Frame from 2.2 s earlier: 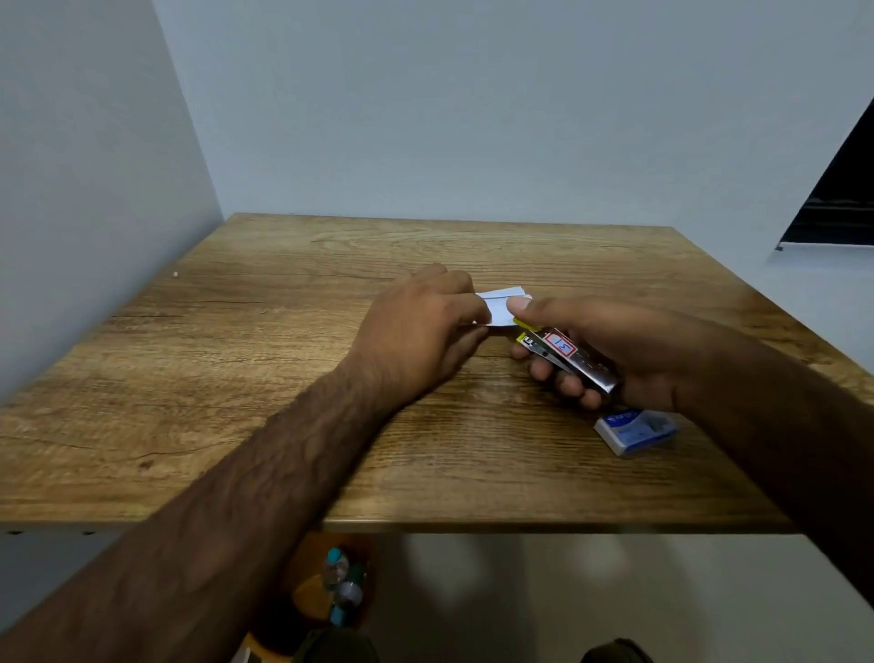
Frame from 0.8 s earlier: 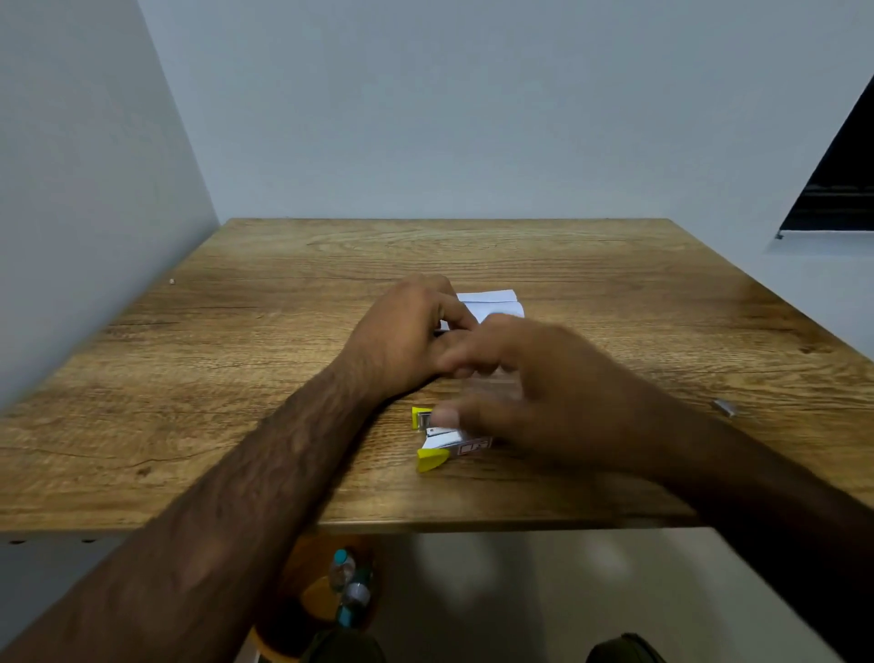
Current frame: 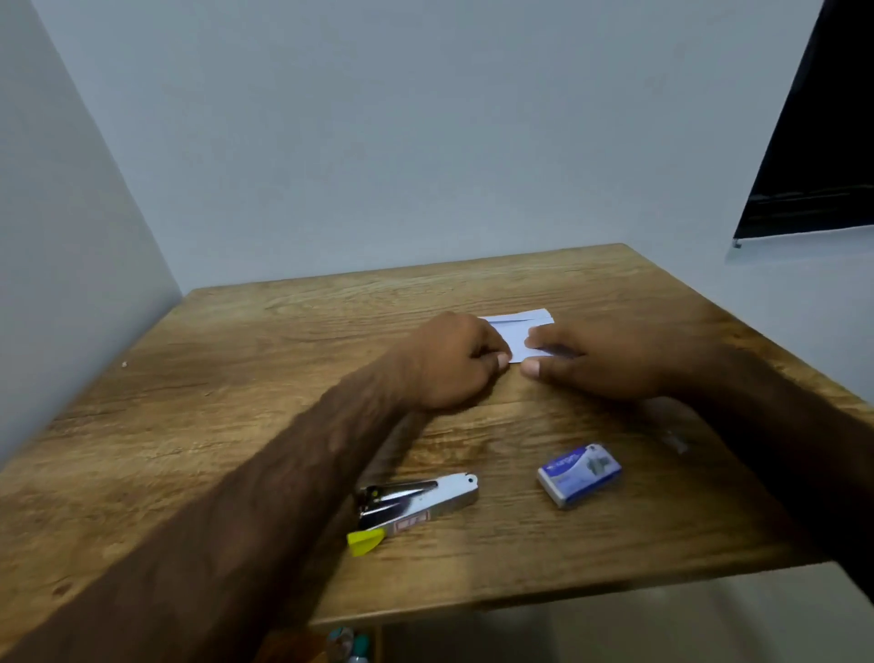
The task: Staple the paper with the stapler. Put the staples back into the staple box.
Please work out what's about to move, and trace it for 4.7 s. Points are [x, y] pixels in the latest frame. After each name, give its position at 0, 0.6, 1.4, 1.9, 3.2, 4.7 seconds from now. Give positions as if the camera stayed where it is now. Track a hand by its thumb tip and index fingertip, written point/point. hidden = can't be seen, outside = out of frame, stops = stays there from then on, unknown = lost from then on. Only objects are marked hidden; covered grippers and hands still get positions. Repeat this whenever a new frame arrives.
white folded paper: [519, 334] [590, 273] [597, 260] [600, 266] stops
left hand: [501, 356]/[500, 367] [603, 301]/[594, 301] [607, 287]/[589, 269] [574, 347]/[557, 337] [565, 500]/[540, 469] [524, 501]/[518, 458]
right hand: [522, 360]/[522, 337] [601, 284]/[605, 280] [607, 275]/[614, 241] [626, 303]/[621, 266] [599, 484]/[575, 447] [711, 465]/[675, 422]

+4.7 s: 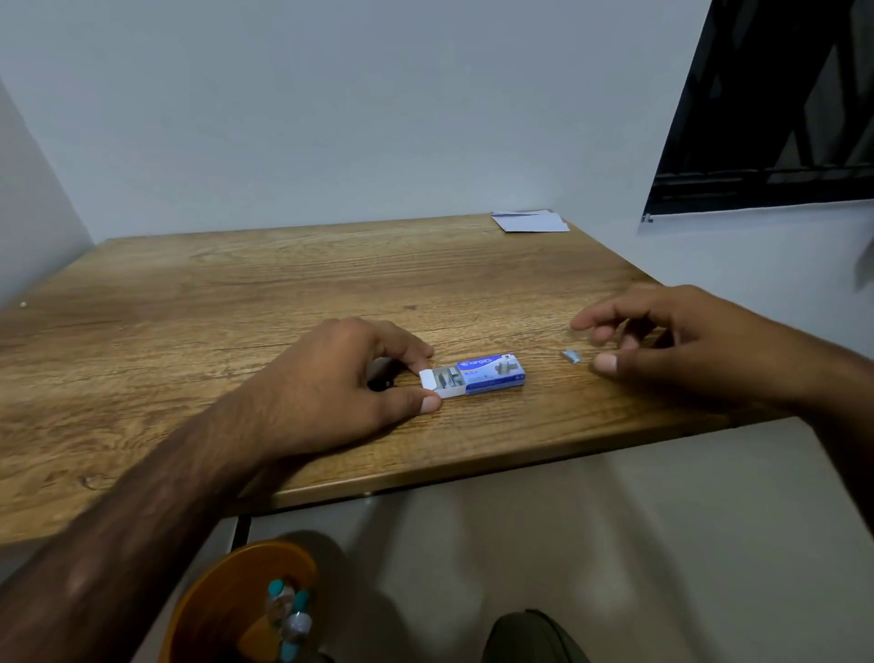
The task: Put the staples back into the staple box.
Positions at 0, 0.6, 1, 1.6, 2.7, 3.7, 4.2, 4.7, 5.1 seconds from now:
blue and white staple box: [485, 373] [484, 374] [485, 373] [478, 378] [466, 379] [465, 382] [486, 377] [469, 384] [459, 385]
small strip of staples: [571, 355] [571, 350] [538, 337] hidden [455, 367] [434, 381] hidden hidden hidden
left hand: [439, 399]/[437, 368] [439, 397]/[454, 362] [437, 397]/[430, 370] [434, 403]/[430, 373] [433, 400]/[429, 371] [435, 403]/[422, 350] [433, 399]/[415, 373] [433, 396]/[438, 378] [433, 403]/[429, 365]
right hand: [598, 365]/[572, 332] [570, 355]/[565, 353] [541, 336]/[523, 331] [490, 334]/[464, 340] [451, 382]/[436, 376] [436, 408]/[421, 374] [492, 408]/[471, 355] [470, 403]/[458, 373] [455, 409]/[446, 375]

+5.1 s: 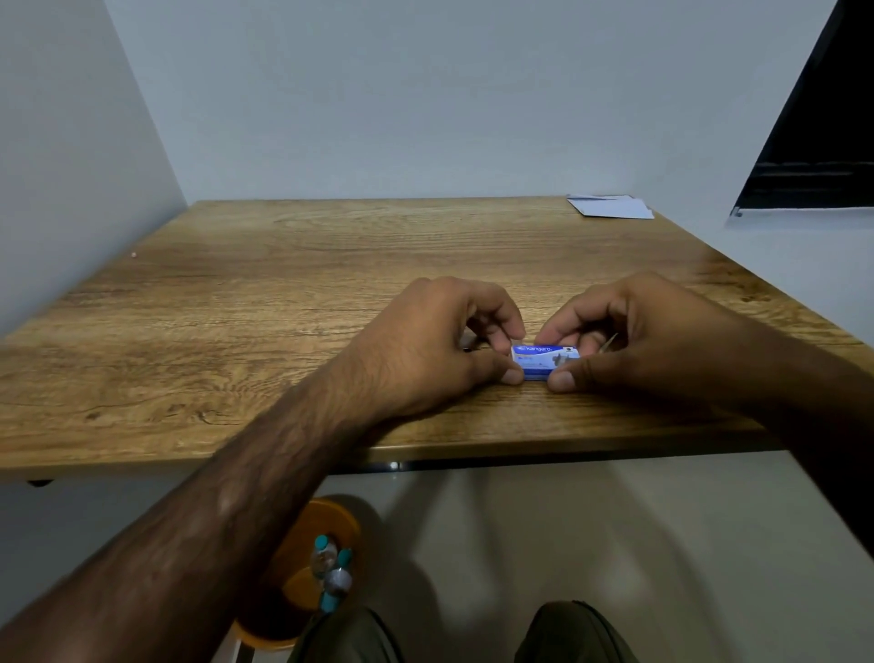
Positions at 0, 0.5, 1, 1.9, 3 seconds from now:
metal stapler with yellow tip: hidden [408, 378] [385, 381] [409, 262] [416, 203]
blue and white staple box: [545, 361] [538, 351] [404, 365] [410, 248] [417, 192]
left hand: [523, 375]/[521, 337] [409, 337]/[414, 293] [382, 401]/[385, 322] [401, 262]/[400, 241] [410, 200]/[405, 177]
right hand: [544, 384]/[536, 349] [544, 369]/[527, 330] [411, 389]/[409, 350] [419, 262]/[415, 246] [426, 206]/[420, 185]

